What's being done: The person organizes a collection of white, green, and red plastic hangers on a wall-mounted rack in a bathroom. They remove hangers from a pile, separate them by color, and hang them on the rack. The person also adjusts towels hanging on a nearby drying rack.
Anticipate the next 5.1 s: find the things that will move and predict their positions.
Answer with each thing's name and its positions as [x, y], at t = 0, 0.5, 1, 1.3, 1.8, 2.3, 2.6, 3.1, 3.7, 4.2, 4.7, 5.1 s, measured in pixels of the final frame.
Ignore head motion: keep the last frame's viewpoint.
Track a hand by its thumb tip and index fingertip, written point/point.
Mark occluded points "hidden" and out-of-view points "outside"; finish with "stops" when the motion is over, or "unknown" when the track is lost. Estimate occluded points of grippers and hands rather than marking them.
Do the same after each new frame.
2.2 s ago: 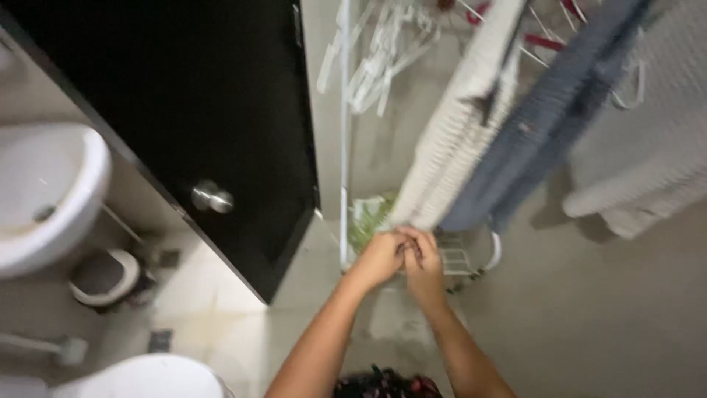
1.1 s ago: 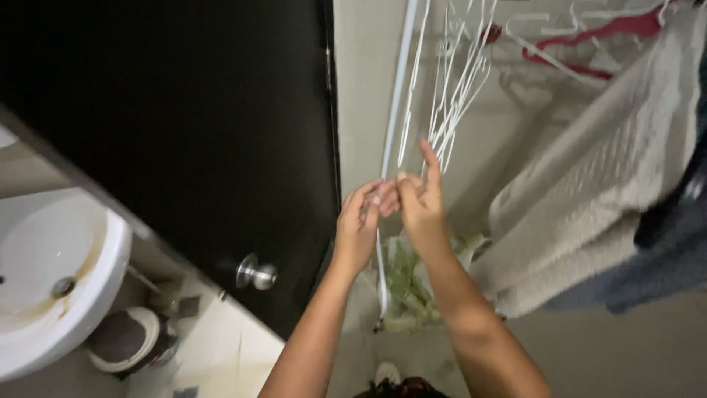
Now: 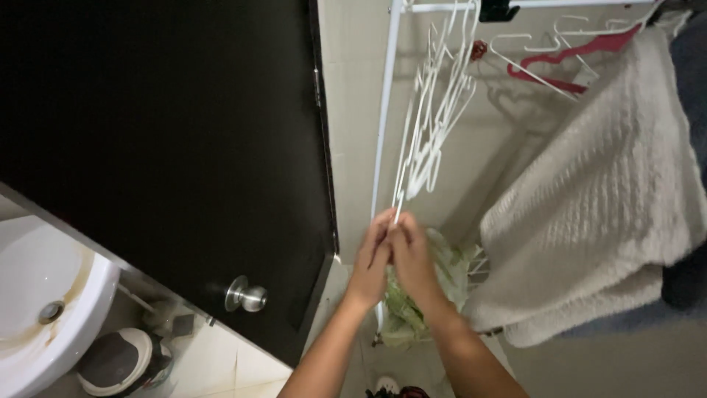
white plastic hanger: [407, 149] [401, 250] [359, 278] [364, 256] [353, 215] [384, 185] [395, 173] [402, 143] [394, 169] [397, 229] [393, 320] [439, 354]
white plastic hanger: [442, 116] [442, 116] [442, 116] [442, 116] [442, 116] [442, 116] [457, 108] [439, 107] [457, 140] [423, 256] [414, 337] [466, 358]
left hand: [388, 237]/[393, 214] [382, 303]/[367, 284] [367, 307]/[359, 292] [368, 281]/[366, 272] [362, 222]/[365, 223] [408, 195]/[406, 172] [415, 181]/[413, 159] [406, 154]/[411, 127] [406, 174]/[412, 148] [395, 258]/[414, 247] [421, 340]/[426, 339] [473, 368]/[477, 353]
right hand: [394, 226]/[389, 232] [375, 328]/[377, 322] [353, 355]/[366, 357] [351, 338]/[359, 325] [374, 289]/[375, 286] [437, 120]/[479, 102] [442, 126]/[446, 112] [425, 111]/[423, 98] [435, 148]/[440, 126] [407, 273]/[414, 247] [433, 347]/[425, 331] [508, 392]/[485, 391]

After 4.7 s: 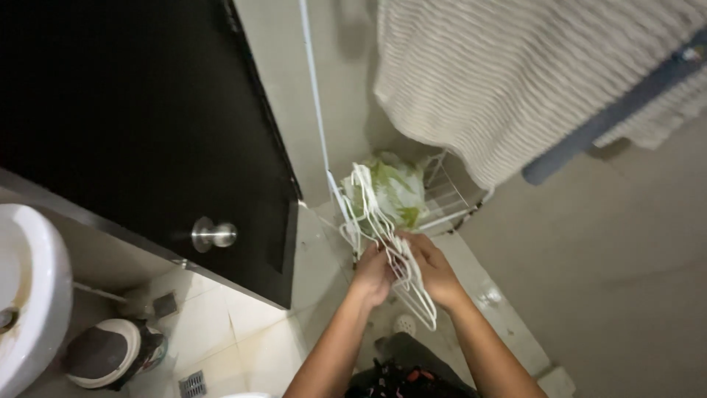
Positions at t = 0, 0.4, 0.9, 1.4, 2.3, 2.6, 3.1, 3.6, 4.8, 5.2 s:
white plastic hanger: [365, 232] [412, 251] [526, 277] [587, 282] [569, 280] [594, 286] [678, 340] outside outside outside
white plastic hanger: hidden hidden [584, 290] [630, 276] [644, 298] [698, 298] outside outside hidden hidden
white plastic hanger: [389, 243] [436, 248] [528, 278] [573, 287] [556, 296] [575, 293] [633, 315] outside outside outside
left hand: [396, 245]/[400, 242] [447, 256]/[448, 242] [557, 283]/[559, 271] [584, 276]/[607, 287] [581, 292]/[584, 294] [601, 298]/[607, 298] [652, 333]/[668, 331] outside outside outside
right hand: [407, 245]/[397, 235] [480, 265]/[460, 271] [606, 311]/[584, 299] [605, 332]/[606, 311] [602, 363]/[613, 322] [663, 389]/[671, 361] outside outside unknown

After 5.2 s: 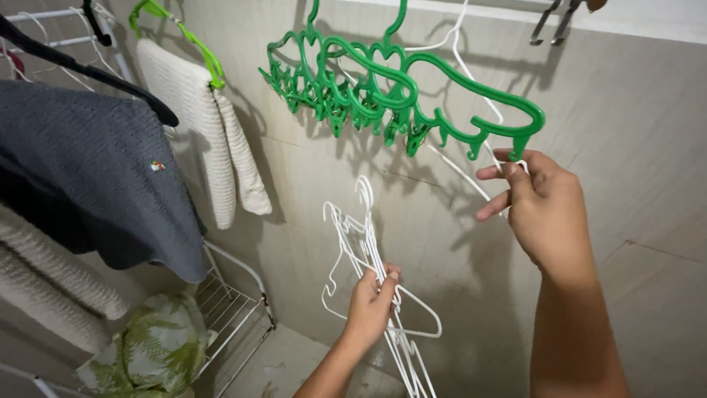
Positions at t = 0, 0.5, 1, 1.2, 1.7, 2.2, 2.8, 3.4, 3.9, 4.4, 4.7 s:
white plastic hanger: [367, 287] [347, 291] [311, 293] [300, 302] [298, 307] [304, 299] [293, 298] [302, 300] [322, 301] [338, 302] [338, 302]
white plastic hanger: [455, 111] [409, 115] [338, 153] [338, 153] [371, 138] [407, 167] stops
white plastic hanger: hidden hidden hidden hidden hidden hidden hidden [340, 296] [364, 283] [427, 288] [474, 307]
white plastic hanger: [387, 287] [366, 286] [329, 295] [319, 301] [317, 306] [319, 312] [299, 287] [313, 291] [332, 300] [350, 292] [349, 293]
green clip hanger: [425, 94] [425, 94] [424, 93] [408, 102] [377, 112] stops
left hand: [395, 276]/[400, 275] [376, 279]/[381, 280] [339, 284]/[346, 286] [328, 291]/[334, 293] [326, 299]/[331, 300] [318, 292]/[334, 301] [318, 282]/[335, 281] [337, 290]/[351, 282] [340, 287]/[357, 292] [354, 288]/[371, 296] [353, 284]/[369, 291]
right hand: [512, 163]/[495, 155] [465, 160]/[459, 156] [441, 132]/[435, 120] [419, 144]/[412, 124] [409, 188]/[417, 156] [412, 214]/[457, 192] [358, 347]/[359, 333] [379, 347]/[373, 347] [420, 358]/[419, 340] [471, 377]/[474, 365] [530, 394]/[530, 385]

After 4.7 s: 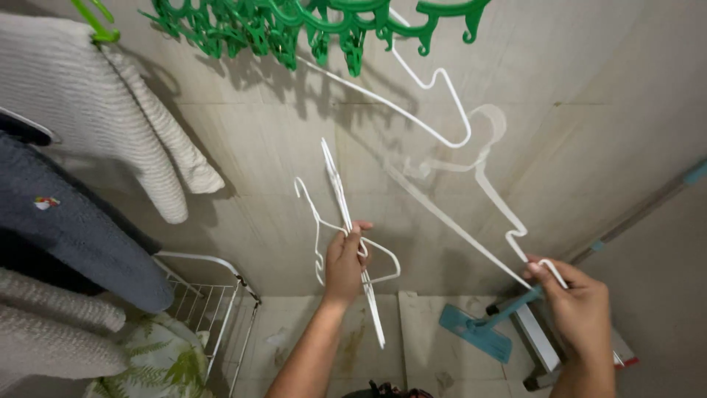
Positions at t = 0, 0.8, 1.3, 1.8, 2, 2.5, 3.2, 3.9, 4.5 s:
white plastic hanger: [345, 250] [354, 215] [349, 226] [347, 240] [351, 237] [348, 247] [373, 249] [356, 244] [354, 236]
white plastic hanger: [477, 210] [472, 13] [422, 41] [387, 71] [373, 97] stops
white plastic hanger: hidden hidden hidden hidden hidden hidden [392, 233] [445, 204] [488, 82]
white plastic hanger: [352, 238] [366, 206] [360, 220] [357, 237] [362, 234] [364, 235] [374, 230] [365, 237] [358, 224]
left hand: [354, 228]/[370, 229] [366, 188]/[383, 187] [360, 199]/[378, 197] [358, 214]/[378, 214] [360, 213]/[379, 208] [385, 236]/[392, 221] [409, 240]/[414, 234] [367, 219]/[386, 222] [364, 208]/[380, 208]
right hand: [535, 268]/[532, 261] [521, 78]/[504, 76] [466, 84]/[453, 81] [464, 106]/[475, 76] [463, 181]/[461, 169] [415, 285]/[405, 280] [442, 284]/[442, 271] [499, 261]/[496, 256] [544, 140]/[536, 137]

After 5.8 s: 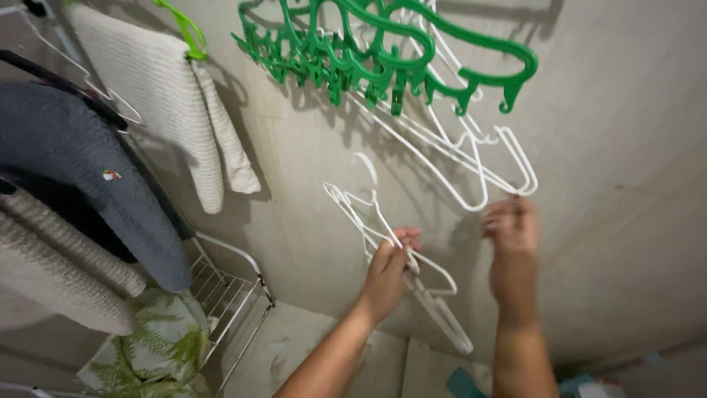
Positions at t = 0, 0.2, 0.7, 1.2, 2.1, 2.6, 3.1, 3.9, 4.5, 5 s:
white plastic hanger: [395, 252] [399, 255] [385, 257] [423, 275] [383, 239] [397, 236] [398, 238] [417, 237] [513, 188] [551, 122]
white plastic hanger: [395, 252] [400, 250] [397, 245] [492, 244] [524, 96] [458, 85] [457, 86] [485, 110] stops
left hand: [407, 246]/[417, 234] [415, 245]/[422, 227] [422, 256]/[441, 244] [434, 274]/[431, 241] [409, 271]/[408, 253] [418, 268]/[419, 250] [418, 263]/[418, 248] [459, 265]/[451, 243] [519, 255]/[544, 234] [485, 214]/[495, 171]
right hand: [508, 216]/[507, 189] [458, 277]/[449, 260] [471, 311]/[464, 306] [554, 302]/[551, 302] [607, 160]/[600, 156] [519, 141]/[512, 142] [513, 130]/[509, 117] [474, 300]/[469, 288] [579, 259]/[567, 255] [631, 179]/[611, 176]

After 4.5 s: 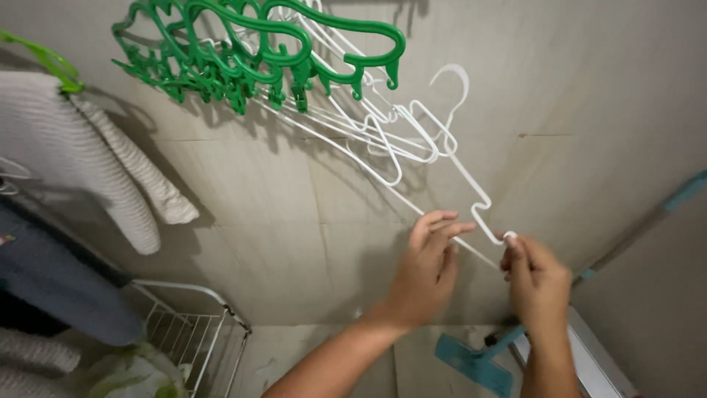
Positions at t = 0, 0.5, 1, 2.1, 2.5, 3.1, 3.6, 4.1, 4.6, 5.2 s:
white plastic hanger: [442, 182] [455, 117] [412, 101] hidden hidden hidden hidden hidden hidden hidden
cream towel on black hanger: [35, 370] [35, 370] [35, 370] [35, 370] [35, 370] outside outside outside outside outside
blue towel on black hanger: [53, 276] [53, 276] [53, 276] [53, 276] [53, 276] [53, 276] [53, 276] [53, 276] outside outside
left hand: [454, 249]/[470, 226] [411, 217]/[406, 176] [407, 227]/[412, 178] [264, 315]/[226, 284] [120, 395]/[69, 377] outside outside outside outside outside
right hand: [510, 240]/[500, 238] [533, 161]/[517, 160] [480, 117]/[466, 122] [305, 314]/[296, 310] [197, 349]/[190, 345] outside outside outside outside outside

